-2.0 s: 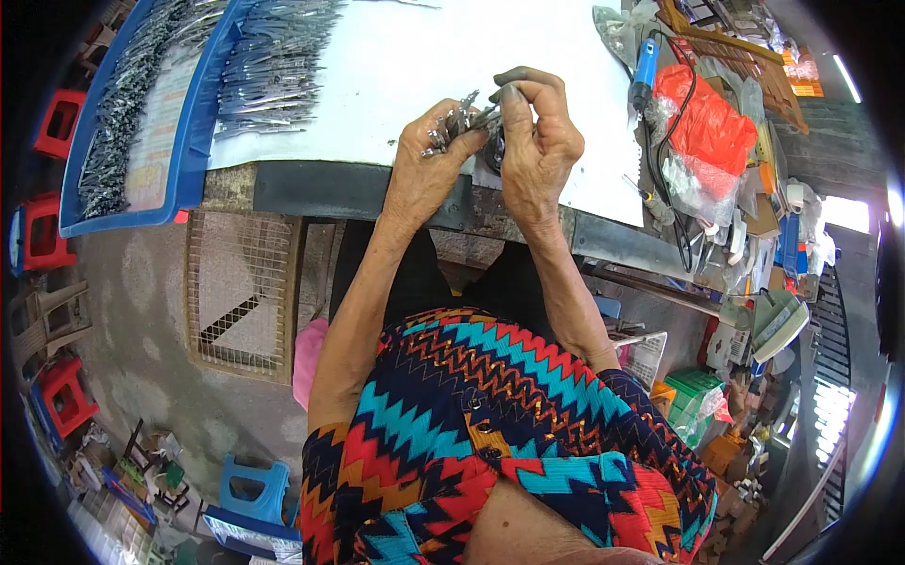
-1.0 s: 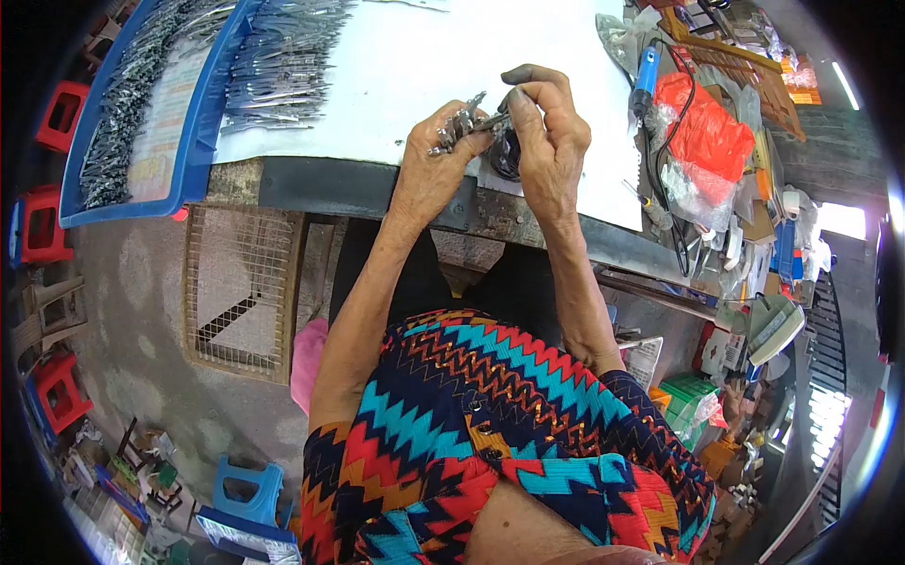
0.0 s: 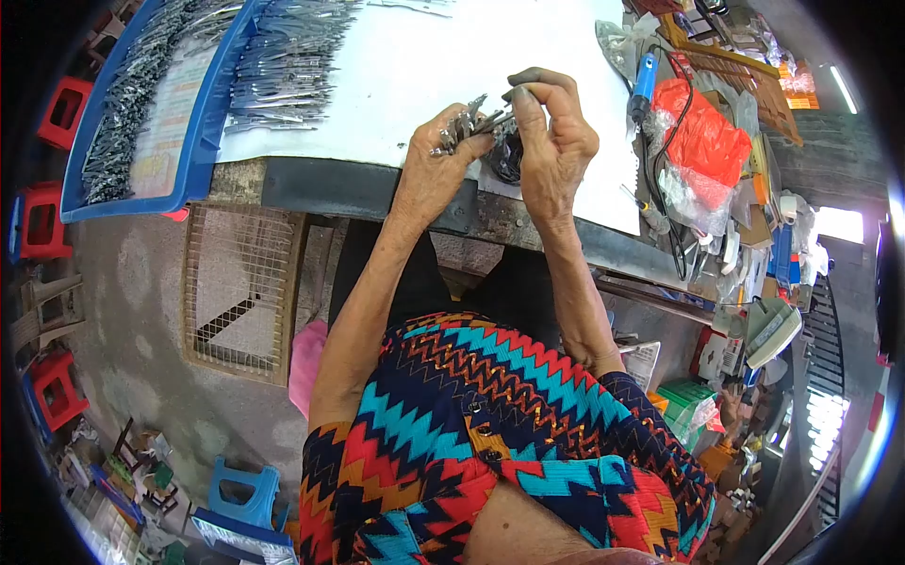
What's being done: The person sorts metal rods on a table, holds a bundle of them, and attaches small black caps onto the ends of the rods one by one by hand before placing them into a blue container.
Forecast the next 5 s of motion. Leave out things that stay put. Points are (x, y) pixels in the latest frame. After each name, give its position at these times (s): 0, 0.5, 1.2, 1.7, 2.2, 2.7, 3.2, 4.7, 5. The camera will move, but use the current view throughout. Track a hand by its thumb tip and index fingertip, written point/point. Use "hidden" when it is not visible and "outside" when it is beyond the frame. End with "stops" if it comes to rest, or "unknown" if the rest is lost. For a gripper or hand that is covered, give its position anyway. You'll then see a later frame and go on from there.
bundle of metal rods: (465, 127) (464, 129) (462, 130) (466, 130) (466, 131) (468, 132) (464, 129) (446, 115) (422, 114)
thin metal rod: hidden hidden hidden hidden hidden hidden hidden (488, 122) (547, 73)
left hand: (490, 142)/(488, 138) (492, 142)/(486, 140) (491, 139)/(486, 136) (491, 143)/(487, 138) (493, 140)/(489, 133) (489, 138)/(488, 132) (489, 139)/(489, 130) (475, 119)/(476, 119) (454, 109)/(466, 110)
right hand: (517, 94)/(512, 96) (505, 83)/(494, 88) (499, 85)/(498, 83) (506, 83)/(495, 88) (508, 85)/(505, 86) (509, 90)/(504, 93) (501, 94)/(491, 95) (502, 112)/(501, 106) (589, 56)/(583, 52)

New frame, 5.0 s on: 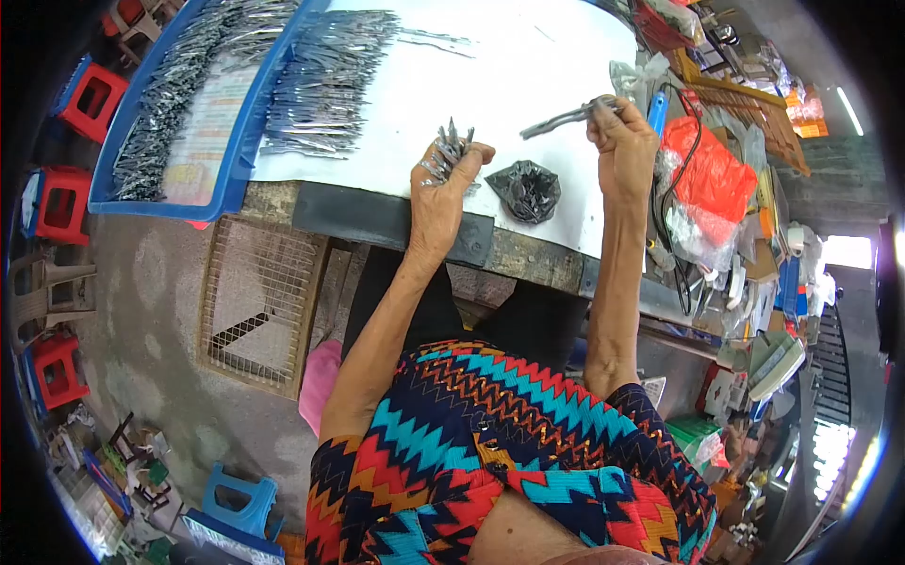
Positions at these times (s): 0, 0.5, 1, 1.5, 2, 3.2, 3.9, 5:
bundle of metal rods: (447, 154) (466, 163) (471, 168) (472, 167) (474, 167) (466, 167) (481, 170) (468, 169)
thin metal rod: (560, 121) (436, 56) (436, 59) (430, 56) (424, 51) (426, 60) stops
left hand: (476, 152)/(487, 153) (491, 164)/(495, 164) (494, 169)/(497, 168) (496, 169)/(497, 169) (499, 170)/(500, 170) (499, 171)/(494, 154) (512, 173)/(508, 169) (499, 169)/(498, 166)
right hand: (599, 103)/(594, 98) (472, 55)/(469, 56) (479, 73)/(480, 59) (465, 66)/(475, 52) (463, 57)/(467, 52) (557, 338)/(556, 308) (516, 322)/(503, 304) (555, 83)/(541, 80)

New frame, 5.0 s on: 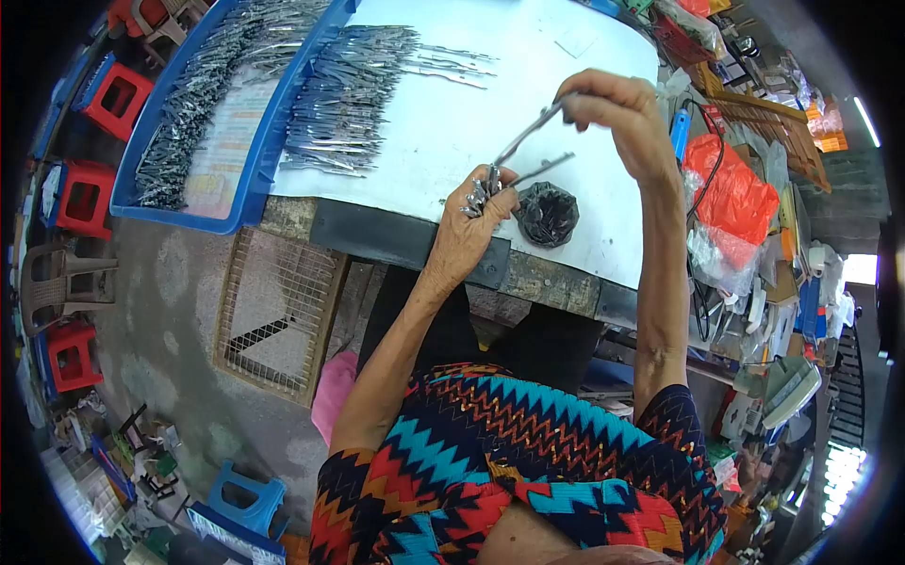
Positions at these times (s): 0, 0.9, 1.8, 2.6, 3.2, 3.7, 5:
bundle of metal rods: (484, 192) (453, 184) (484, 197) (491, 200) (484, 198) (490, 189) (509, 194)
thin metal rod: (529, 131) (440, 86) stops
thin metal rod: (537, 171) (513, 157) (524, 176) hidden hidden hidden hidden
left hand: (515, 193)/(515, 189) (489, 179)/(493, 167) (520, 195)/(523, 181) (524, 202)/(528, 187) (519, 194)/(528, 189) (523, 185)/(525, 175) (546, 197)/(537, 180)
right hand: (571, 105)/(557, 101) (480, 90)/(487, 88) (547, 164)/(538, 154) (565, 226)/(565, 217) (555, 223)/(558, 217) (577, 223)/(576, 219) (567, 165)/(562, 156)

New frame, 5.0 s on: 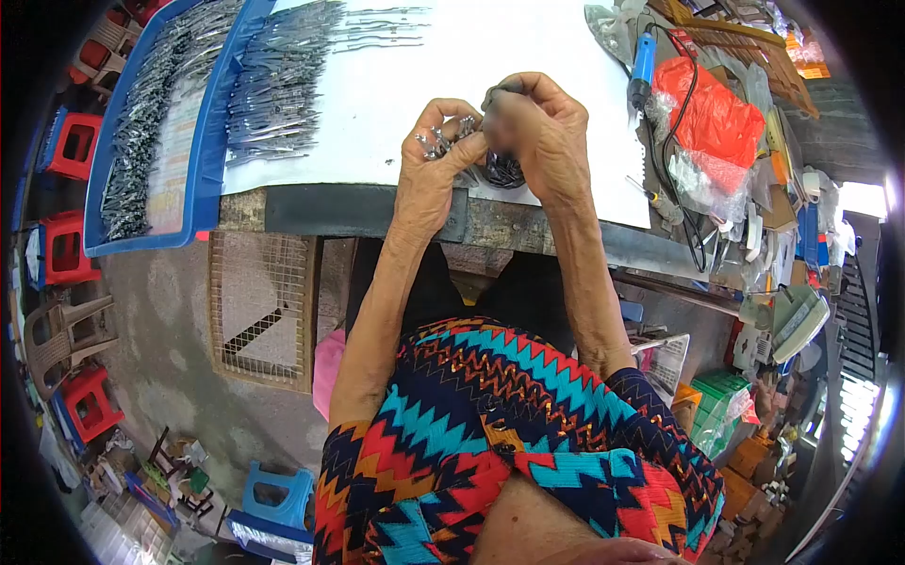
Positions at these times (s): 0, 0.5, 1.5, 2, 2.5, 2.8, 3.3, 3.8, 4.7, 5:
bundle of metal rods: (445, 140) (452, 140) (463, 140) (464, 141) (463, 144) (456, 148) (376, 126) (389, 127) (435, 120) (443, 124)
thin metal rod: hidden hidden hidden hidden hidden (489, 136) (456, 112) (382, 52) stops
left hand: (487, 135)/(475, 119) (490, 137)/(481, 115) (501, 137)/(495, 118) (503, 142)/(493, 127) (496, 146)/(483, 126) (487, 138)/(478, 129) (394, 97)/(398, 89) (424, 119)/(419, 114) (468, 113)/(469, 109) (477, 116)/(486, 117)
right hand: (503, 96)/(498, 88) (505, 98)/(500, 90) (516, 105)/(511, 98) (514, 118)/(513, 112) (505, 129)/(506, 127) (505, 122)/(502, 114) (513, 73)/(505, 75) (429, 44)/(422, 44) (533, 157)/(523, 153) (512, 166)/(512, 153)

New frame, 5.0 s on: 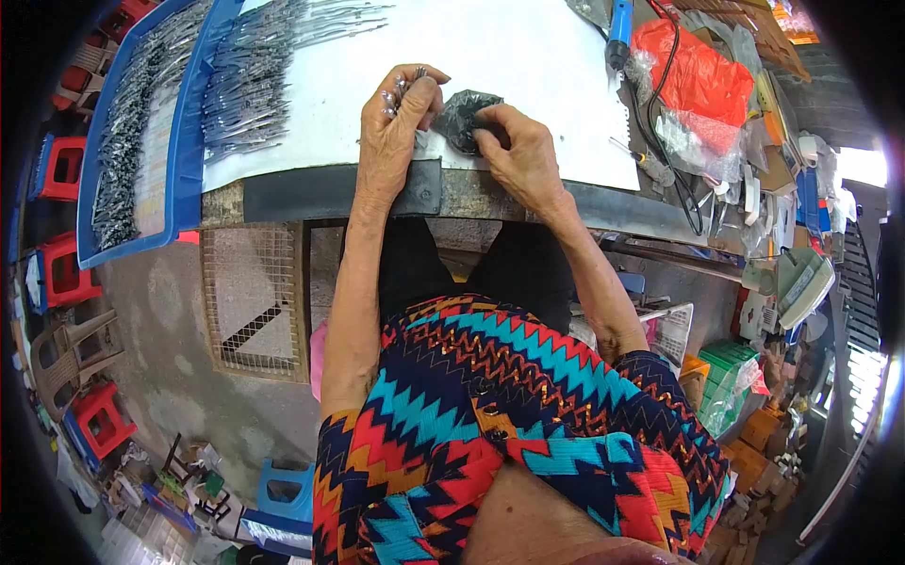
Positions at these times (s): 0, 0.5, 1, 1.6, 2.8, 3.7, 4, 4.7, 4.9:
right hand: (482, 132)/(482, 120) (473, 128)/(479, 123) (477, 125)/(476, 121) (502, 108)/(499, 98) (452, 66)/(449, 53) (490, 129)/(487, 120) (478, 131)/(481, 123) (501, 113)/(497, 109) (509, 92)/(507, 88)

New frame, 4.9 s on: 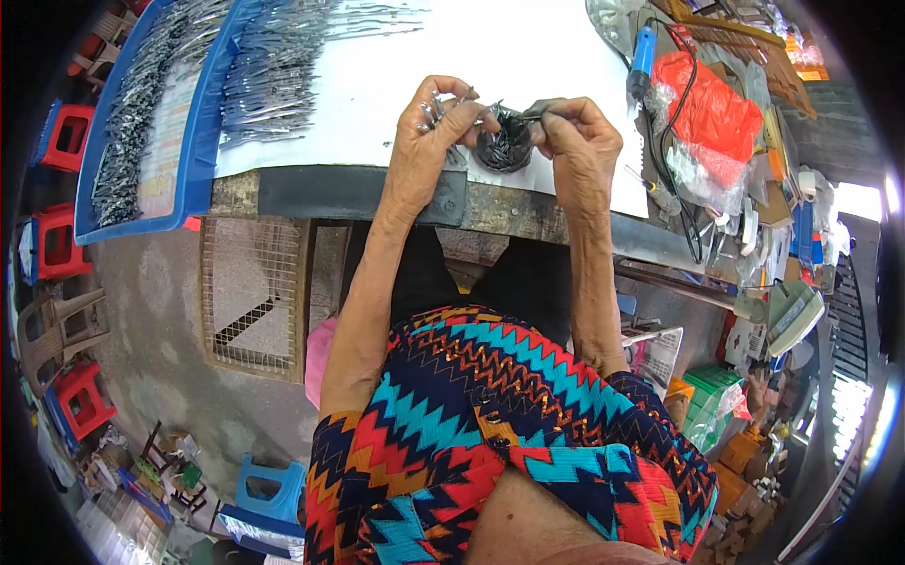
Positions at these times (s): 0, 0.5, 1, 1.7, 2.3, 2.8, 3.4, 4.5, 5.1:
bundle of metal rods: (438, 116) (432, 117) (429, 117) (429, 117) (428, 118) (419, 118) (422, 112) (401, 120) (395, 120)
thin metal rod: (485, 112) (466, 103) (468, 99) (471, 100) (473, 102) (466, 106) (467, 100) (422, 33) (367, 51)
left hand: (475, 104)/(475, 102) (472, 107)/(470, 113) (467, 107)/(473, 105) (469, 107)/(477, 107) (472, 111)/(467, 95) (462, 112)/(461, 95) (461, 101)/(457, 92) (415, 93)/(431, 86) (412, 89)/(428, 87)
right hand: (547, 116)/(545, 111) (508, 73)/(506, 67) (493, 75)/(491, 69) (494, 74)/(493, 71) (496, 76)/(497, 74) (484, 84)/(487, 81) (481, 84)/(474, 75) (463, 16)/(459, 17) (412, 38)/(407, 33)

